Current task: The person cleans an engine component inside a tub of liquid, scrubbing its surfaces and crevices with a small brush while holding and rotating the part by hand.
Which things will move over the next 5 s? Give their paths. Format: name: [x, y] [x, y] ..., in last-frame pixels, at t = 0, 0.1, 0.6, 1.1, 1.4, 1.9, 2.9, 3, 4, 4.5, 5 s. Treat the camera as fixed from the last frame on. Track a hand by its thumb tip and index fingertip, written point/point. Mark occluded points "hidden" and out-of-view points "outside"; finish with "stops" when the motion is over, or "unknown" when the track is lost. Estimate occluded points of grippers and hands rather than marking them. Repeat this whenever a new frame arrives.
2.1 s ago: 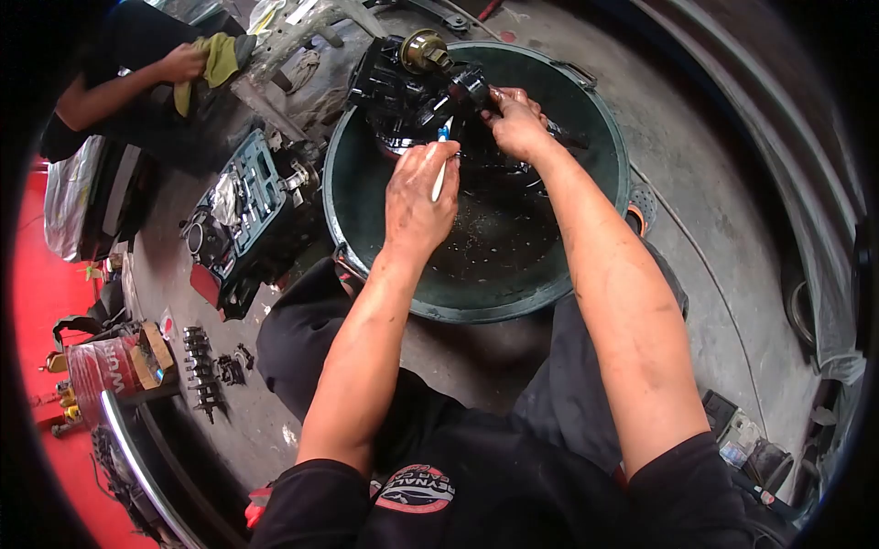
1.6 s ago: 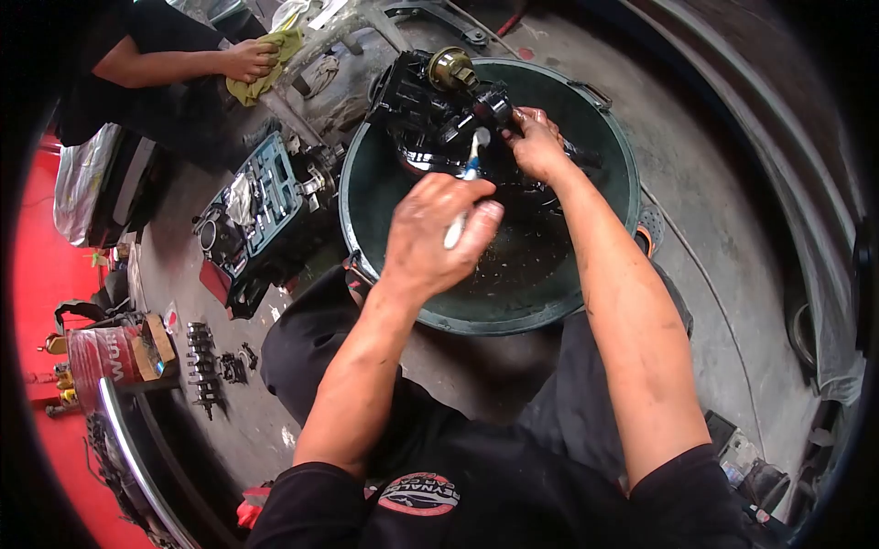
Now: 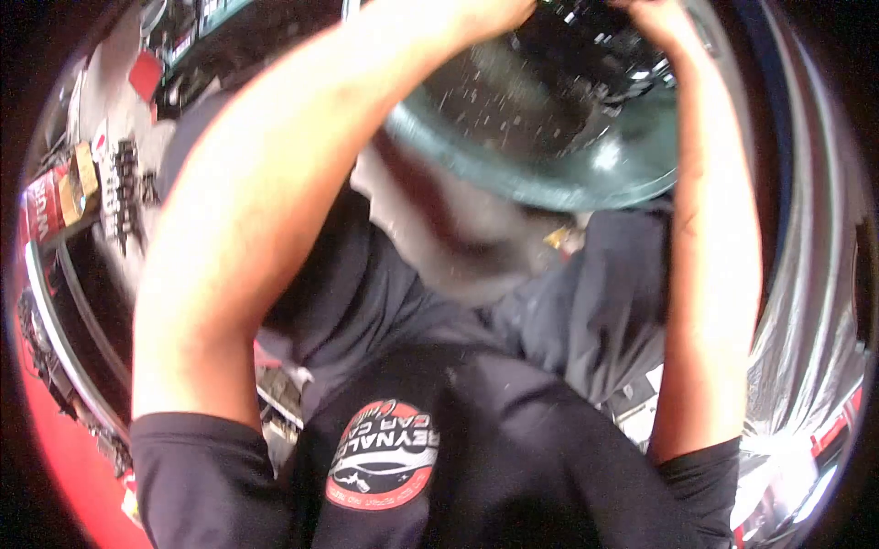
black engine manifold with brass actuator: [597, 34] [583, 4] outside outside outside outside outside stops
right hand: outside [608, 4]/outside [607, 11]/outside [601, 9]/outside [592, 2]/outside [594, 6]/outside [596, 3]/outside [593, 2]/outside [588, 5]/outside [594, 1]/outside outside

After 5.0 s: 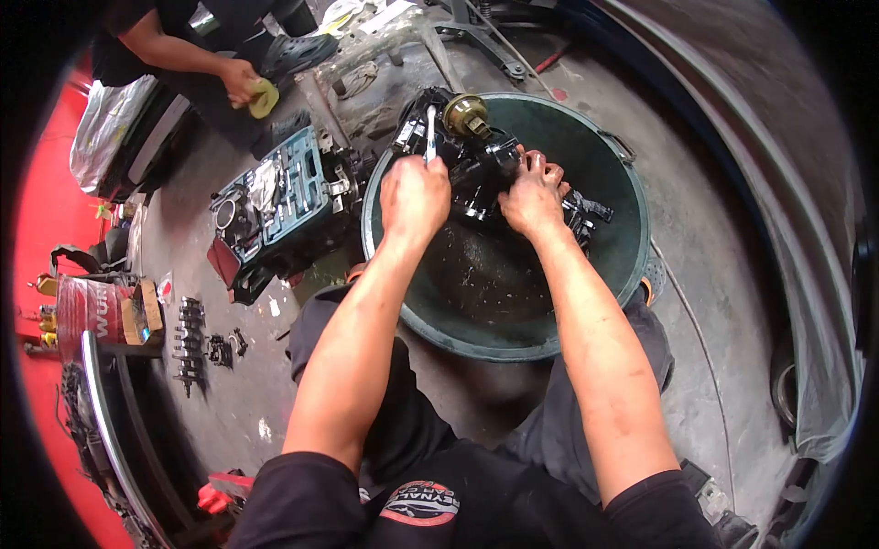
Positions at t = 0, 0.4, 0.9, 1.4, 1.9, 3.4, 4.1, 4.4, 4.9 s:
black engine manifold with brass actuator: [475, 165] [480, 160] [488, 161] [486, 159] [492, 159] [495, 158] [486, 161] stops
white and blue toothbrush: [430, 155] [446, 163] [448, 157] [455, 159] [450, 156] [456, 178] [446, 162] [448, 160] [452, 166]
left hand: [437, 162]/[429, 179] [449, 170]/[437, 184] [451, 168]/[438, 184] [457, 161]/[455, 181] [456, 160]/[460, 186] [453, 191]/[440, 206] [450, 169]/[435, 180] [445, 168]/[431, 181] [446, 173]/[429, 187]
right hand: [508, 195]/[519, 146] [506, 198]/[526, 145] [513, 195]/[532, 146] [508, 194]/[529, 146] [514, 195]/[537, 147] [518, 195]/[542, 149] [507, 194]/[530, 145] stops

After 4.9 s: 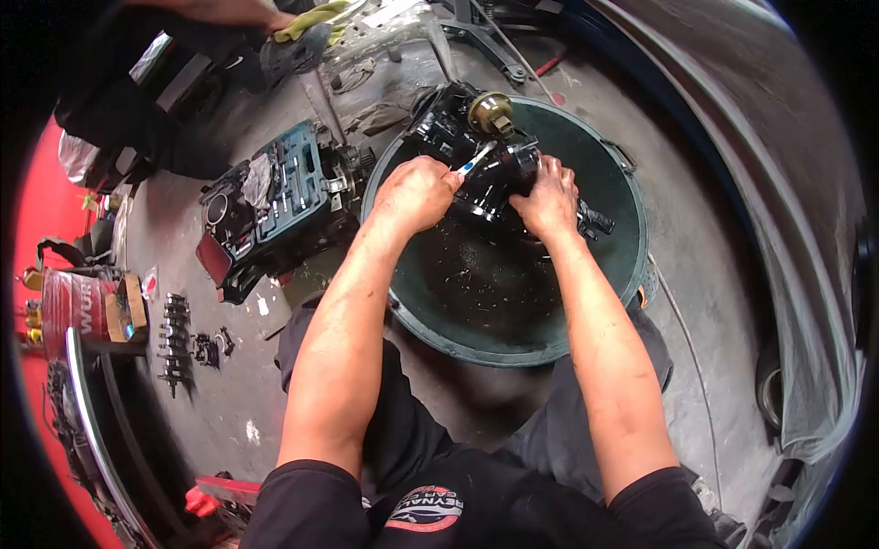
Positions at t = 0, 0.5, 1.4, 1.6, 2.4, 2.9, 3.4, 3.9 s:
white and blue toothbrush: [464, 169] [458, 182] [433, 182] [451, 185] [456, 193] [460, 192] [456, 162] [441, 181]
left hand: [459, 176]/[439, 189] [451, 188]/[439, 200] [419, 182]/[414, 198] [437, 189]/[431, 204] [446, 201]/[437, 218] [455, 204]/[447, 222] [445, 170]/[435, 169] [430, 178]/[422, 175]
right hand: [515, 200]/[537, 150] [524, 200]/[546, 152] [533, 202]/[555, 156] [531, 204]/[553, 158] [523, 199]/[546, 156] [523, 193]/[548, 156] [525, 193]/[549, 154] [523, 195]/[546, 149]

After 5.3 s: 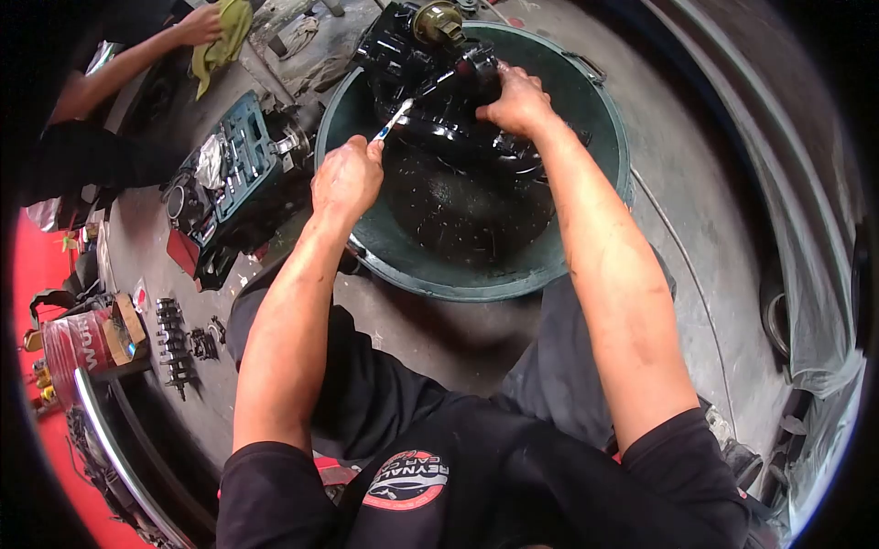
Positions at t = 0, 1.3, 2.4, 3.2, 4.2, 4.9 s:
white and blue toothbrush: [382, 135] [392, 114] [388, 106] [404, 103] [362, 87] [388, 97]
left hand: [379, 140]/[361, 158] [387, 138]/[388, 145] [396, 112]/[393, 122] [414, 120]/[414, 128] [360, 109]/[352, 104] [379, 120]/[372, 105]
right hand: [480, 115]/[494, 60] [486, 114]/[501, 66] [494, 111]/[523, 74] [488, 111]/[519, 72] [481, 113]/[502, 66] [478, 118]/[489, 64]

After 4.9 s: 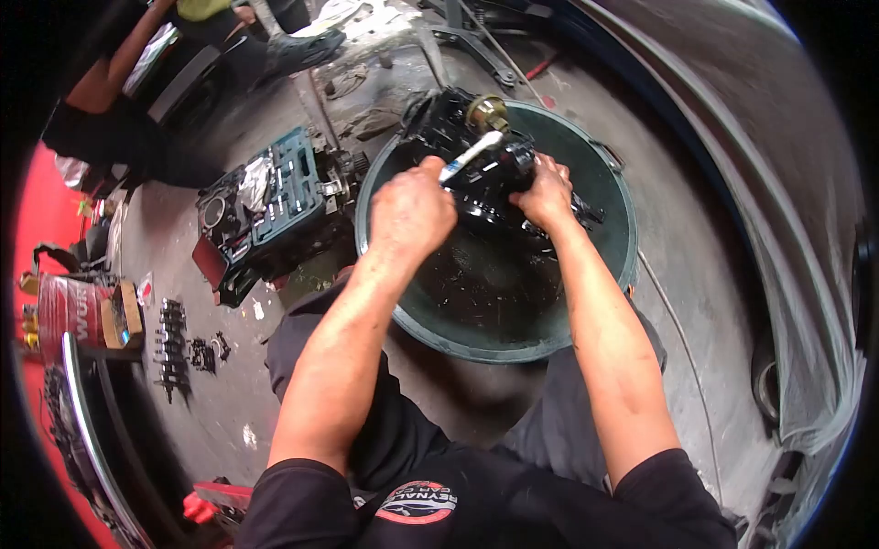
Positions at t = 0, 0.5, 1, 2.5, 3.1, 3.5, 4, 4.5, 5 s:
black engine manifold with brass actuator: [483, 167] [475, 183] [476, 182] [500, 206] [510, 210] [499, 194] [454, 204] [490, 199] [490, 201]
white and blue toothbrush: [448, 172] [404, 129] [417, 135] [420, 174] [418, 187] [430, 185] [465, 173] [460, 238] [448, 249]
left hand: [437, 191]/[432, 175] [410, 142]/[411, 134] [421, 146]/[419, 154] [430, 164]/[442, 187] [427, 174]/[437, 191] [441, 171]/[445, 182] [472, 175]/[477, 188] [446, 254]/[458, 223] [430, 261]/[468, 222]
right hand: [513, 199]/[529, 150] [517, 206]/[532, 160] [524, 207]/[538, 164] [495, 173]/[537, 155] [496, 156]/[529, 151] [511, 143]/[509, 147] [502, 137]/[529, 119] [485, 163]/[529, 131] [486, 167]/[528, 134]

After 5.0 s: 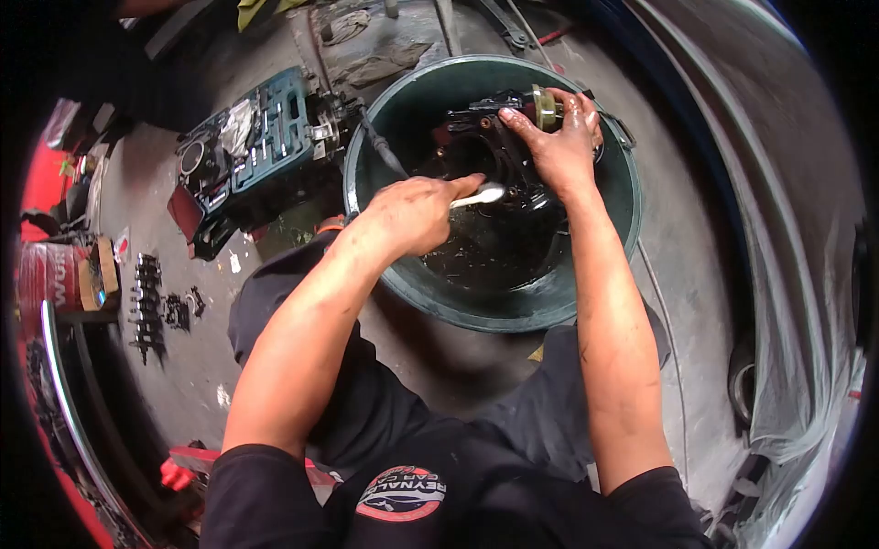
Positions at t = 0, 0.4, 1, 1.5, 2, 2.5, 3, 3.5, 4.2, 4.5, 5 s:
white and blue toothbrush: [450, 205] [411, 192] [442, 199] [418, 146] [454, 106] [455, 103] [388, 126] [469, 157] [427, 151] [412, 170] [438, 193]
left hand: [430, 216]/[475, 177] [412, 187]/[454, 151] [441, 199]/[470, 164] [408, 162]/[413, 145] [449, 124]/[443, 106] [435, 107]/[424, 86] [387, 103]/[379, 120] [483, 159]/[473, 145] [416, 137]/[416, 143] [406, 161]/[405, 159] [454, 175]/[431, 180]
right hand: [502, 120]/[551, 93] [500, 119]/[548, 93] [503, 121]/[550, 93] [510, 126]/[560, 91] [519, 101]/[521, 84] [522, 95]/[524, 96] [537, 94]/[533, 79] [535, 96]/[526, 81] [538, 102]/[532, 86] stops

